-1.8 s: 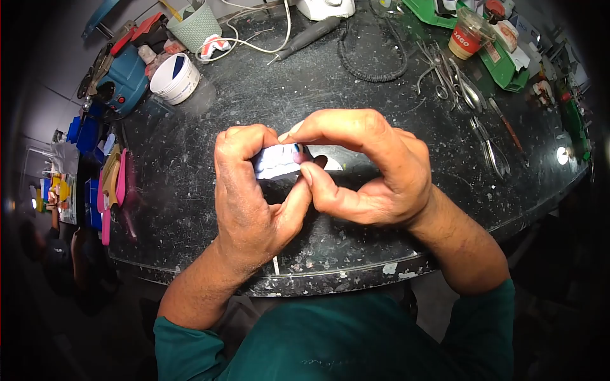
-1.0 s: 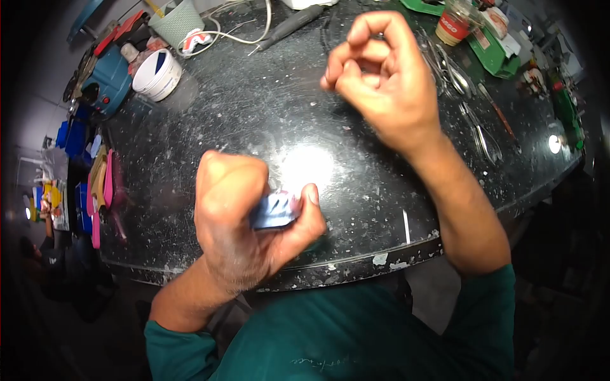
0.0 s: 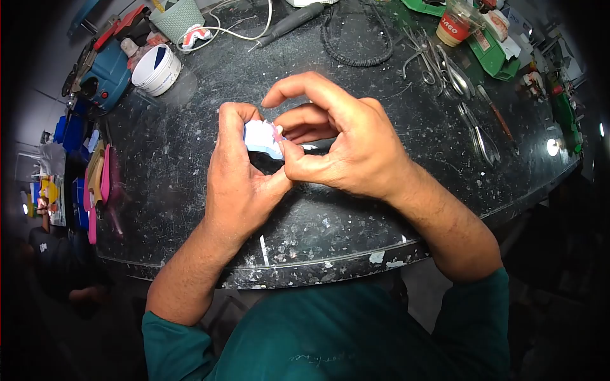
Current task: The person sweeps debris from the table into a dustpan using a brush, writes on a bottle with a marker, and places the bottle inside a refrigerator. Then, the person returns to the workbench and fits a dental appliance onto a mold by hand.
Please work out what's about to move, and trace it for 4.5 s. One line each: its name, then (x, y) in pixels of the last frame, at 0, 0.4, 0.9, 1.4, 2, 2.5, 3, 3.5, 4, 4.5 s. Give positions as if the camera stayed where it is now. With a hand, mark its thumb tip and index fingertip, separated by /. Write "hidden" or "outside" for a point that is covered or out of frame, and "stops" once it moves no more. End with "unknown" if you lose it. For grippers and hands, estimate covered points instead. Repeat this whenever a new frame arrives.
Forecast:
light blue dental mold: (262, 139) (261, 133) (268, 132) (268, 139) (279, 142) (276, 145) (276, 145) (276, 145) (276, 145) (277, 139)
small pink partial denture: (277, 134) (367, 225) (367, 225) (379, 168) (379, 163) stops
white plastic tub: (156, 70) (156, 70) (156, 70) (156, 70) (156, 70) (153, 68) (153, 131) (161, 142) (166, 132) (168, 129)
small dark blue articulating paper: hidden hidden hidden hidden hidden hidden (132, 153) (133, 142) (135, 131) (301, 65)
left hand: (301, 152)/(259, 123) (293, 146)/(256, 117) (285, 148)/(267, 141) (288, 153)/(273, 116) (281, 172)/(280, 118) (173, 65)/(121, 66) (163, 157)/(115, 109) (173, 161)/(127, 112) (176, 158)/(136, 110) (283, 150)/(244, 148)
right hand: (283, 142)/(278, 106) (296, 122)/(292, 107) (398, 250)/(401, 231) (403, 199)/(411, 192) (374, 183)/(386, 169) (183, 17)/(196, 15) (151, 112)/(145, 103) (147, 138)/(143, 128) (137, 125)/(138, 116) (303, 54)/(297, 54)

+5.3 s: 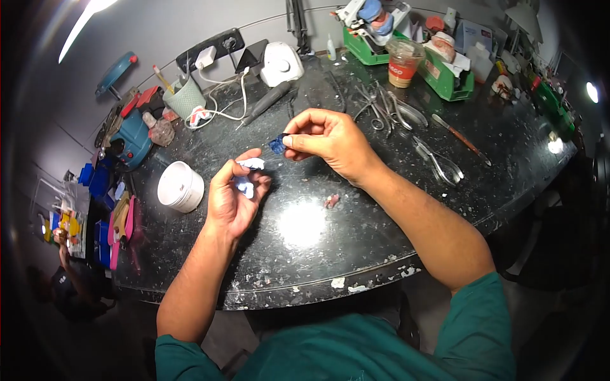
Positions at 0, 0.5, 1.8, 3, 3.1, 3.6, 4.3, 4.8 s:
light blue dental mold: (248, 177) (268, 173) (274, 191) (280, 196) (274, 198) (275, 204) (266, 197) (261, 198)
small pink partial denture: (332, 200) (332, 200) hidden hidden (267, 186) (264, 188) (259, 184) (254, 190)
small dark blue articulating paper: (279, 144) (265, 167) (265, 178) (265, 188) (262, 192) (261, 195) (257, 186) (256, 191)
left hand: (246, 167)/(257, 153) (244, 161)/(277, 164) (257, 180)/(288, 172) (260, 187)/(291, 179) (253, 181)/(290, 183) (246, 163)/(282, 194) (239, 179)/(282, 179) (245, 191)/(278, 180)
right hand: (289, 140)/(284, 136) (276, 163)/(280, 158) (280, 180)/(271, 166) (278, 188)/(269, 178) (278, 189)/(269, 179) (275, 193)/(271, 182) (267, 184)/(261, 169) (266, 193)/(256, 178)

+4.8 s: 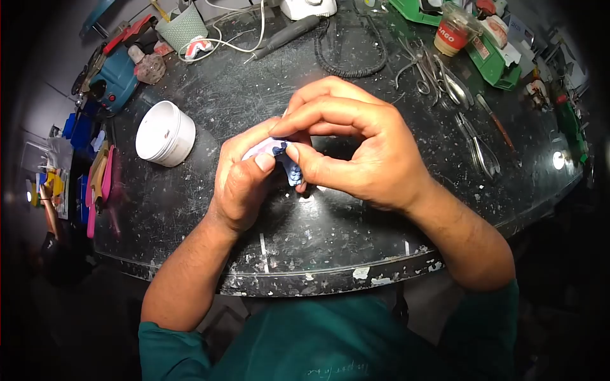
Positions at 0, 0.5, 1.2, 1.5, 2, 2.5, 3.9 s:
light blue dental mold: (278, 158) (274, 129) (286, 153) (283, 153) (281, 150) (279, 152) (329, 98)
small pink partial denture: (272, 146) (282, 117) (297, 139) (292, 140) (291, 136) (290, 140) (321, 124)
small dark blue articulating paper: (280, 150) (286, 127) (279, 137) (276, 136) (273, 130) (272, 134) (323, 103)
left hand: (265, 151)/(309, 136) (267, 139)/(296, 110) (291, 162)/(272, 132) (285, 173)/(274, 133) (297, 162)/(270, 134) (297, 166)/(271, 137) (265, 143)/(272, 74)
right hand: (296, 156)/(282, 130) (302, 132)/(307, 107) (299, 166)/(304, 123) (295, 175)/(293, 127) (291, 167)/(291, 123) (287, 167)/(285, 129) (307, 135)/(330, 109)

